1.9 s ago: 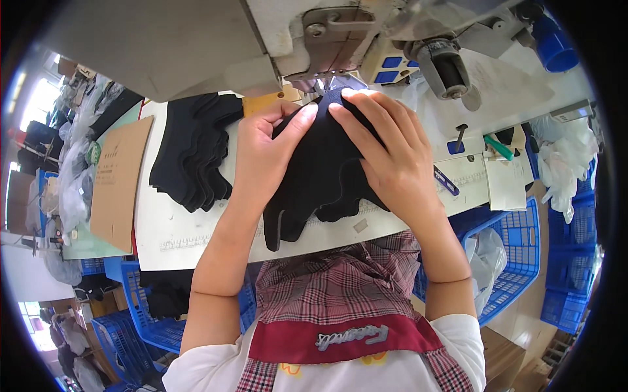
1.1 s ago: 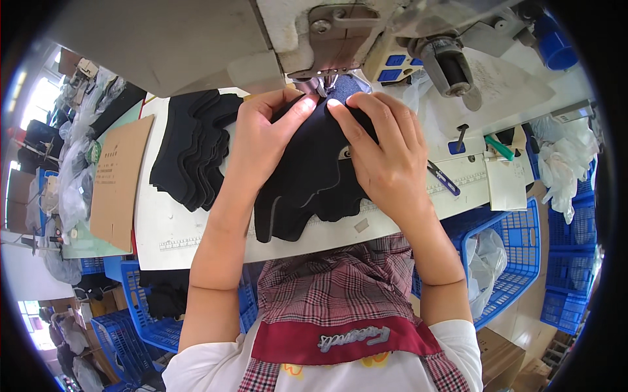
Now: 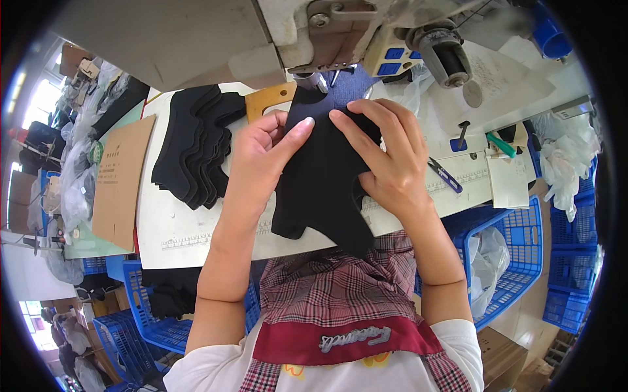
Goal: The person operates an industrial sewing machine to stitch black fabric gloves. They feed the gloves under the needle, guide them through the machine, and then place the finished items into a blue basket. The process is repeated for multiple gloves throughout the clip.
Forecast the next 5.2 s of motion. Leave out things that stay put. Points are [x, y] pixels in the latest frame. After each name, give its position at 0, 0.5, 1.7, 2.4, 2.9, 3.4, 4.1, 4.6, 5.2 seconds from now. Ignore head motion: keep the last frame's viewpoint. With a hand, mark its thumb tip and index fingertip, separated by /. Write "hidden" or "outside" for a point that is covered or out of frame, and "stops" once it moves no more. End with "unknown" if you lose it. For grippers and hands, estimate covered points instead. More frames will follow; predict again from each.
black fabric piece: [322, 157] [336, 150] [340, 108] [348, 85] [338, 82] [337, 79] [268, 75] [189, 140] [185, 136]
black fabric piece: [289, 223] [289, 223] [289, 223] [289, 223] [289, 223] [289, 223] [289, 223] [326, 187] [335, 161]
left hand: [309, 121]/[311, 123] [285, 130]/[294, 127] [302, 129]/[317, 98] [310, 112]/[314, 96] [308, 105]/[305, 90] [299, 105]/[301, 95] [246, 54]/[254, 50] [167, 127]/[160, 122] [329, 124]/[325, 133]
right hand: [361, 150]/[342, 114] [360, 144]/[340, 117] [359, 139]/[344, 105] [355, 136]/[344, 104] [353, 108]/[351, 91] [350, 105]/[351, 89] [377, 119]/[379, 100] [365, 175]/[378, 147] [391, 147]/[369, 106]

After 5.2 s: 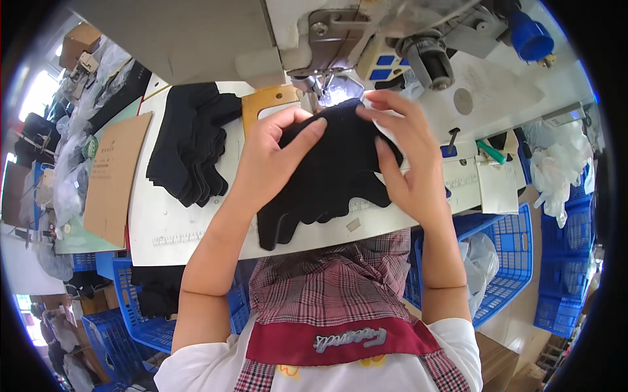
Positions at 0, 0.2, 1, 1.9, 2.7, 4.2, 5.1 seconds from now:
black fabric piece: [329, 162] [312, 161] [307, 153] [309, 158] [335, 157] [347, 90] [331, 86]
left hand: [324, 126]/[320, 135] [313, 109]/[315, 122] [309, 101]/[308, 113] [303, 117]/[307, 115] [283, 152]/[301, 123] [305, 116]/[303, 96] [299, 104]/[300, 92]
right hand: [383, 150]/[363, 110] [371, 162]/[344, 120] [350, 137]/[339, 103] [355, 144]/[335, 108] [354, 142]/[335, 113] [346, 134]/[337, 110] [341, 102]/[346, 93]

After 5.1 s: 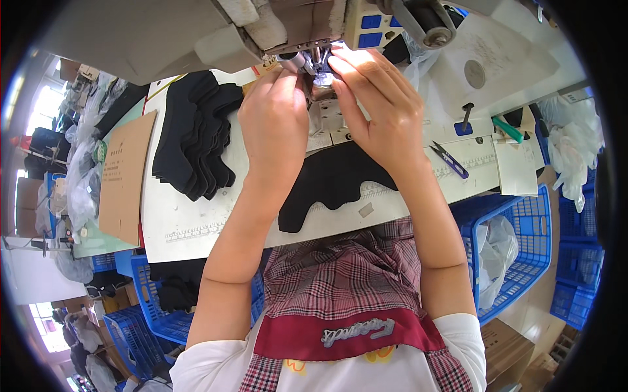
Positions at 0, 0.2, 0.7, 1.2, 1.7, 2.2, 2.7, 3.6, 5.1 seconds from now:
black fabric piece: [326, 65] [325, 64] [319, 64] [181, 125] stops
black fabric piece: [334, 176] [334, 176] [334, 176] [329, 176] [335, 174] [346, 168] [322, 146] [297, 139] [333, 140]
left hand: [296, 87]/[297, 75] [294, 87]/[293, 74] [266, 61]/[282, 61] [154, 116]/[151, 111] [304, 153]/[298, 136] [347, 169]/[336, 143] [314, 93]/[315, 112] [304, 86]/[306, 94] [276, 129]/[278, 98]
right hand: [339, 82]/[343, 71] [339, 83]/[344, 72] [343, 96]/[344, 69] [361, 169]/[387, 142] [362, 163]/[379, 141] [373, 147]/[380, 137] [381, 143]/[344, 101] [352, 119]/[334, 83] [357, 124]/[336, 95]

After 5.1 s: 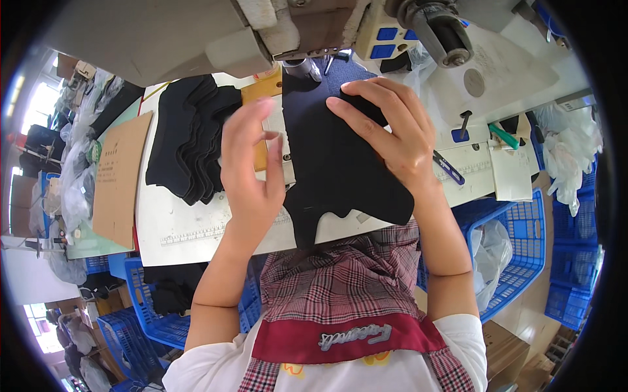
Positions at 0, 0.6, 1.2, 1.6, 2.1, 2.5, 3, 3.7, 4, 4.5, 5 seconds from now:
black fabric piece: [336, 147] [336, 116] [333, 90] [342, 74] [341, 66] [329, 72] [328, 71] [163, 123] [175, 134] stops
black fabric piece: [309, 223] [309, 223] [309, 223] [309, 223] [309, 223] [309, 223] [309, 223] [334, 184] [327, 183] [325, 169] [309, 149]
left hand: [278, 135]/[280, 103] [290, 132]/[310, 99] [293, 112]/[307, 81] [304, 103]/[307, 81] [305, 96]/[301, 81] [296, 90]/[298, 81] [292, 128]/[295, 121] [151, 91]/[149, 83] [161, 112]/[150, 103] [320, 117]/[318, 122] [305, 87]/[305, 98]
right hand: [359, 130]/[340, 101] [375, 158]/[351, 120] [361, 125]/[336, 92] [355, 120]/[339, 90] [349, 111]/[345, 85] [344, 92]/[347, 77] [345, 93]/[346, 77] [367, 169]/[389, 146] [370, 162]/[375, 144] [378, 122]/[365, 108] [363, 137]/[333, 98]

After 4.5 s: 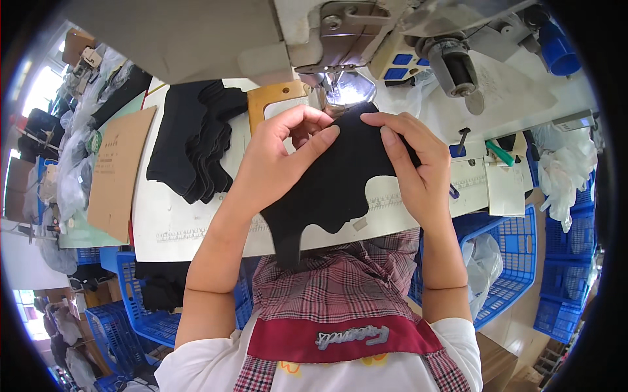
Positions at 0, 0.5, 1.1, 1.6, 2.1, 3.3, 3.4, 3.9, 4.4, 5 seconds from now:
black fabric piece: [329, 176] [315, 155] [304, 152] [303, 154] [324, 162] [342, 111] [339, 105] [348, 90] [354, 80] [342, 80]
left hand: [328, 126]/[325, 131] [315, 96]/[315, 106] [312, 100]/[312, 103] [305, 111]/[306, 115] [314, 108]/[317, 113] [294, 122]/[318, 94] [293, 119]/[317, 91] [300, 107]/[310, 87] [310, 108]/[308, 90] [306, 92]/[309, 81]
right hand: [383, 134]/[371, 120] [367, 147]/[343, 109] [358, 138]/[343, 103] [357, 138]/[344, 104] [362, 147]/[347, 115] [371, 154]/[346, 118] [371, 147]/[346, 111] [361, 134]/[349, 102] [360, 126]/[355, 100] [352, 100]/[359, 89]

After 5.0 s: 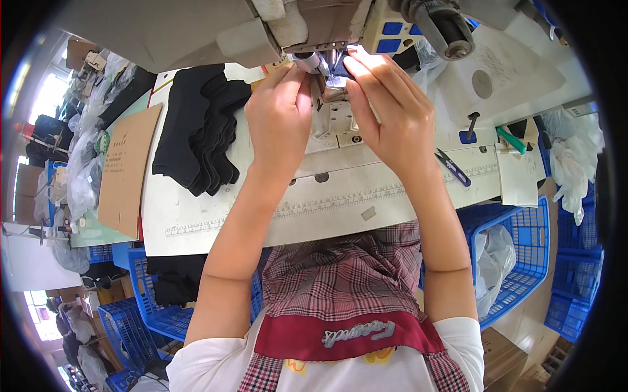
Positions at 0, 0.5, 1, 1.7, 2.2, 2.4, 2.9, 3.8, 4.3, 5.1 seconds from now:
black fabric piece: [339, 65] [334, 62] [334, 64] [206, 122] hidden hidden hidden hidden hidden hidden
stack of black fabric pieces: [196, 130] [196, 130] [196, 130] [201, 128] [222, 199] [372, 239] [502, 308] [548, 323] [507, 278] [530, 255]
white plastic bag: [495, 263] [495, 263] [495, 263] [495, 263] [495, 263] [495, 263] [489, 260] [516, 271] [513, 249] [508, 250]
left hand: [303, 80]/[306, 69] [302, 79]/[301, 70] [277, 46]/[287, 47] [194, 110]/[200, 115] [189, 210]/[208, 182] [313, 316]/[273, 217] [449, 271]/[461, 262] [511, 257]/[509, 248] [530, 214]/[524, 206] [507, 212]/[502, 197]
right hand: [349, 85]/[356, 73] [350, 82]/[354, 70] [354, 91]/[355, 76] [195, 95]/[213, 115] [214, 226]/[212, 180] [389, 289]/[359, 209] [511, 313]/[504, 304] [562, 327]/[561, 320] [506, 280]/[519, 272] [527, 254]/[534, 248]

